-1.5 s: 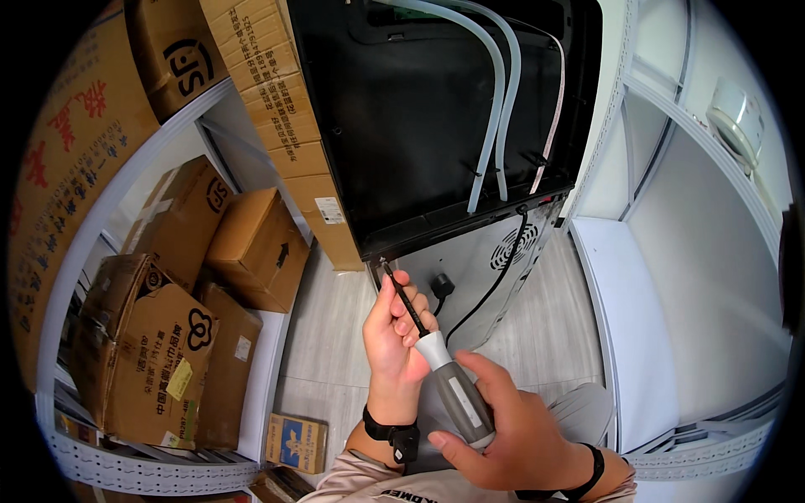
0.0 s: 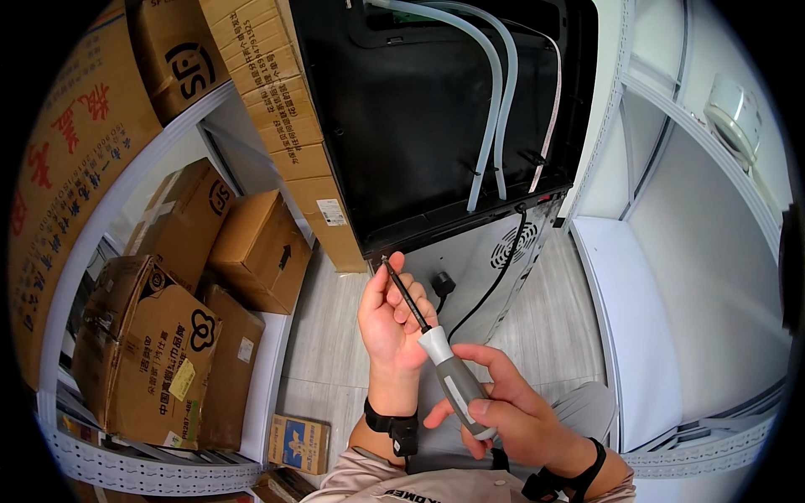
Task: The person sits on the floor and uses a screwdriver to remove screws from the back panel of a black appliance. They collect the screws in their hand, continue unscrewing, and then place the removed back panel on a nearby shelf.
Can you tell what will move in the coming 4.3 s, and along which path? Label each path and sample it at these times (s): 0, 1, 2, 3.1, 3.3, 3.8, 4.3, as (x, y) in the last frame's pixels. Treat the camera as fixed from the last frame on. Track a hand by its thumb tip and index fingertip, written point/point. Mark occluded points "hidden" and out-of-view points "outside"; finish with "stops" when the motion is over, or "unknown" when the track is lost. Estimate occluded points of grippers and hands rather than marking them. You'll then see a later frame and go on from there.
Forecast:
grey-handled screwdriver: (439, 351) (549, 367) (569, 388) (572, 384) (575, 384) (576, 391) (568, 394)
handful of small screws: hidden (449, 337) (511, 351) hidden hidden hidden hidden
left hand: (381, 267)/(396, 258) (447, 315)/(463, 284) (513, 321)/(523, 316) (527, 345)/(535, 342) (529, 340)/(538, 345) (507, 319)/(518, 328) (509, 322)/(517, 333)
right hand: (475, 407)/(454, 350) (575, 416)/(561, 366) (588, 425)/(579, 391) (590, 419)/(581, 385) (593, 420)/(584, 386) (593, 427)/(586, 393) (588, 428)/(581, 394)

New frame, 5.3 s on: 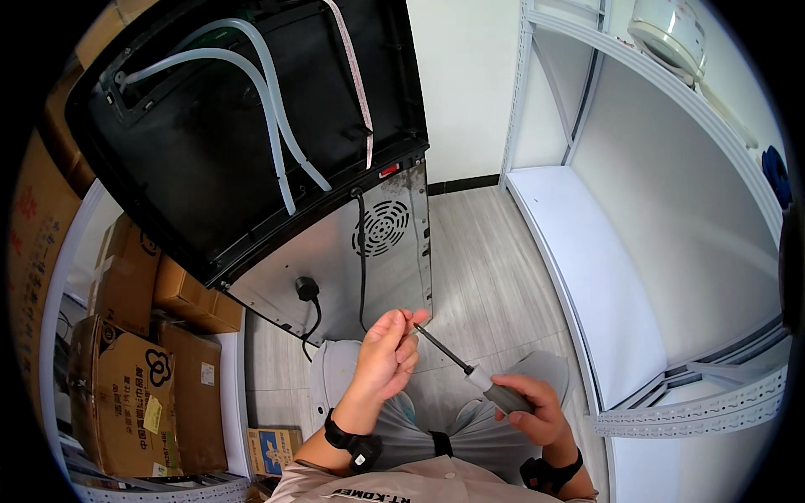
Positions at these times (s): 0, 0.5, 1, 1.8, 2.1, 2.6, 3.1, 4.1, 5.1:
grey-handled screwdriver: (481, 380) (472, 377) (390, 379) (293, 371) (287, 371) (279, 362) (270, 371) stops
small metal screw: (413, 323) (406, 317) (319, 306) (263, 278) (262, 278) (240, 284) stops
left hand: (397, 313)/(408, 317) (392, 311)/(405, 312) (301, 311)/(317, 308) (238, 299)/(241, 290) (237, 298)/(241, 291) (235, 297)/(242, 289) (242, 301)/(249, 297) (244, 301)/(254, 295) (245, 299)/(253, 288)
right hand: (513, 416)/(497, 380) (498, 414)/(487, 378) (434, 422)/(404, 393) (334, 424)/(303, 383) (327, 425)/(298, 382) (312, 418)/(306, 366) (298, 449)/(295, 378) (305, 418)/(290, 376) (296, 427)/(286, 374)

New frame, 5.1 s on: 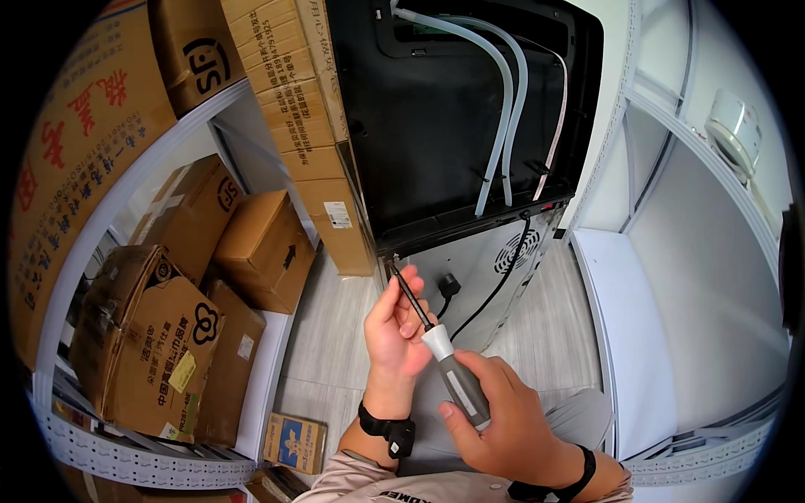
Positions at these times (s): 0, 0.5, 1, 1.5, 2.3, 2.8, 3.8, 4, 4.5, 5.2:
grey-handled screwdriver: (440, 346) (462, 355) (545, 369) (536, 360) (718, 231) hidden hidden hidden hidden hidden
left hand: (389, 279)/(408, 270) (397, 289)/(419, 279) (488, 344)/(488, 325) (520, 336)/(527, 332) (698, 184)/(707, 255) unknown
right hand: (451, 409)/(465, 353) (481, 415)/(491, 366) (543, 406)/(556, 371) (536, 392)/(544, 363) (749, 265)/(732, 253) unknown

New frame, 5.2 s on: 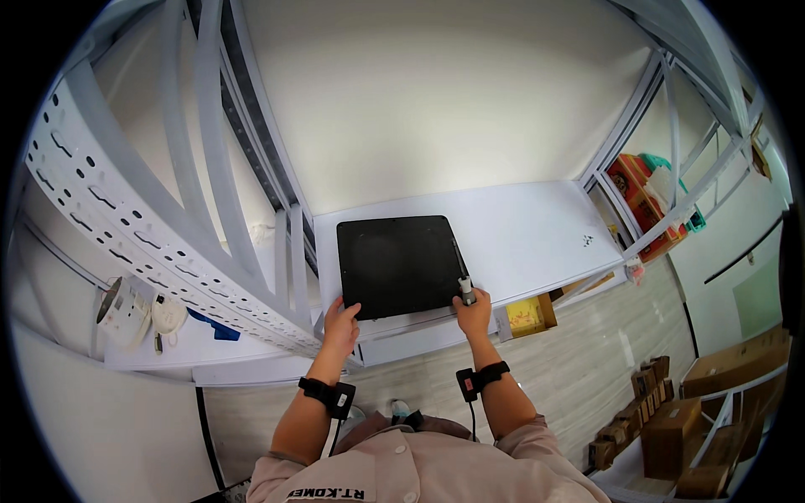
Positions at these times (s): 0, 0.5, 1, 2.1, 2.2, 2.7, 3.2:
grey-handled screwdriver: (465, 285) (489, 289) (518, 336) (361, 388) (340, 405) (284, 471) (247, 491)
black plastic back panel: (400, 265) (407, 259) (445, 305) (341, 467) (335, 484) outside outside
left hand: (358, 305)/(348, 295) (358, 299)/(351, 285) (364, 352)/(361, 346) (303, 492)/(301, 489) outside outside outside
right hand: (456, 300)/(466, 290) (466, 302)/(474, 294) (492, 351)/(501, 344) (362, 402)/(364, 402) (344, 419)/(344, 417) (297, 485)/(293, 481) outside/(257, 502)

